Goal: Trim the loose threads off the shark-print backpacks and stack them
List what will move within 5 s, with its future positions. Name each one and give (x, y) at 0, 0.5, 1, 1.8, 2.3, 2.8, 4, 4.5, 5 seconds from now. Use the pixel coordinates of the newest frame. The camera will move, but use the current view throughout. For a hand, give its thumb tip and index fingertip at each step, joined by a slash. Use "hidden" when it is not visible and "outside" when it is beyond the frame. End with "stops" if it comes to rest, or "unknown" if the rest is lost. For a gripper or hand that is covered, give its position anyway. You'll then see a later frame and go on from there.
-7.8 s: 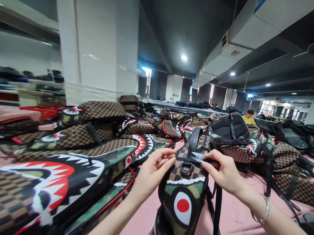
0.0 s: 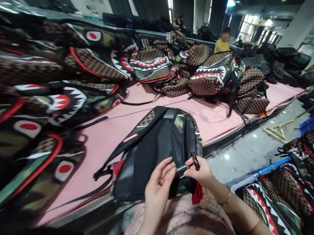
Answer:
thread snips with red ribbon: (195, 161) (181, 175) (184, 166) (179, 166) (179, 154) (179, 152) (173, 168) (174, 156) (167, 155)
left hand: (173, 169)/(170, 159) (171, 170)/(172, 170) (162, 168)/(164, 172) (165, 167)/(165, 173) (171, 154)/(170, 149) (169, 150)/(169, 152) (164, 169)/(161, 172) (156, 171)/(157, 180) (167, 176)/(160, 167)
right hand: (183, 173)/(186, 166) (172, 181)/(176, 181) (184, 169)/(181, 165) (180, 168)/(179, 169) (172, 160)/(176, 160) (183, 153)/(181, 153) (175, 169)/(178, 169) (167, 163)/(173, 162) (161, 159)/(170, 160)

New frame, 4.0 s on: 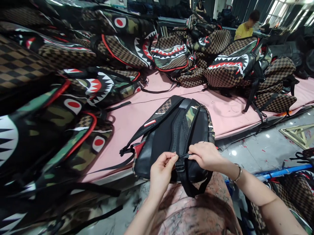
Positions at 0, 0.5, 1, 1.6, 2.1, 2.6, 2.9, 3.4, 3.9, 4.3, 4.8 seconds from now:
thread snips with red ribbon: (186, 155) (188, 144) (182, 143) (195, 155) (191, 155) (189, 143) (189, 152) (191, 155) (189, 156) (184, 157) (188, 161)
left hand: (178, 155)/(176, 158) (172, 156)/(172, 164) (180, 162)/(174, 152) (176, 163)/(177, 154) (178, 165)/(177, 157) (174, 163)/(177, 157) (170, 163)/(173, 158) (184, 175)/(180, 168) (177, 158)/(174, 161) (168, 159)/(169, 160) (169, 165)/(171, 164)
right hand: (189, 157)/(191, 157) (182, 151)/(186, 150) (176, 145)/(183, 148) (193, 158)/(192, 155) (191, 157)/(189, 158) (185, 147)/(187, 153) (179, 155)/(186, 161) (184, 158)/(188, 165) (181, 160)/(186, 165) (185, 159)/(187, 158) (180, 166)/(183, 164)

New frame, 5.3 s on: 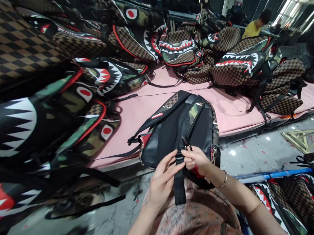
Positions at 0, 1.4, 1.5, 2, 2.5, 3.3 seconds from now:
thread snips with red ribbon: (187, 144) (188, 152) (187, 152) (189, 135) (192, 140) (189, 147)
left hand: (176, 173)/(184, 165) (183, 158)/(183, 160) (183, 158)/(183, 161) (184, 157)/(184, 149) (175, 154)/(178, 150) (176, 153)/(178, 149)
right hand: (182, 151)/(187, 154) (192, 153)/(190, 152) (191, 153)/(190, 155) (178, 144)/(188, 144) (194, 142)/(192, 138) (195, 149)/(192, 150)

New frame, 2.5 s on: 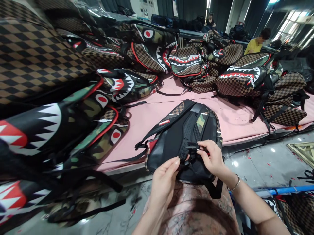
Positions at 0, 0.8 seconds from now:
thread snips with red ribbon: (197, 148) (194, 155)
right hand: (199, 149)/(197, 145) (200, 157)/(197, 157)

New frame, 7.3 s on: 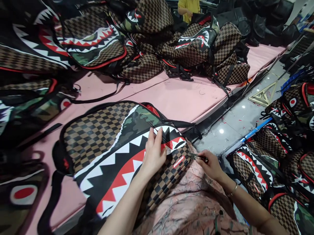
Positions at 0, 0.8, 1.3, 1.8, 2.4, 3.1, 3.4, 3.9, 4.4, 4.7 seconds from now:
checkered shark-print backpack: (129, 160) (125, 161) (125, 158) (124, 157) (123, 161) (119, 164) (119, 164) (117, 165) (115, 168) (108, 171)
thread snips with red ribbon: (200, 157) (198, 143) (196, 153) (196, 152) (194, 151) (181, 161) (179, 166) (184, 168) (180, 174) (183, 171)
left hand: (169, 144)/(169, 136) (185, 160)/(186, 156) (181, 152)/(181, 157) (157, 170)/(159, 174) (166, 172)/(169, 176) (164, 173)/(168, 177) (165, 173)/(168, 177) (164, 173)/(168, 177) (164, 174)/(168, 179) (162, 180)/(167, 183)
right hand: (198, 160)/(198, 158) (198, 146)/(197, 145) (195, 155)/(193, 155) (196, 153)/(194, 152) (194, 152)/(193, 152) (185, 160)/(183, 160) (184, 161)/(182, 163) (186, 169)/(186, 168) (180, 178)/(180, 177) (181, 172)/(183, 171)

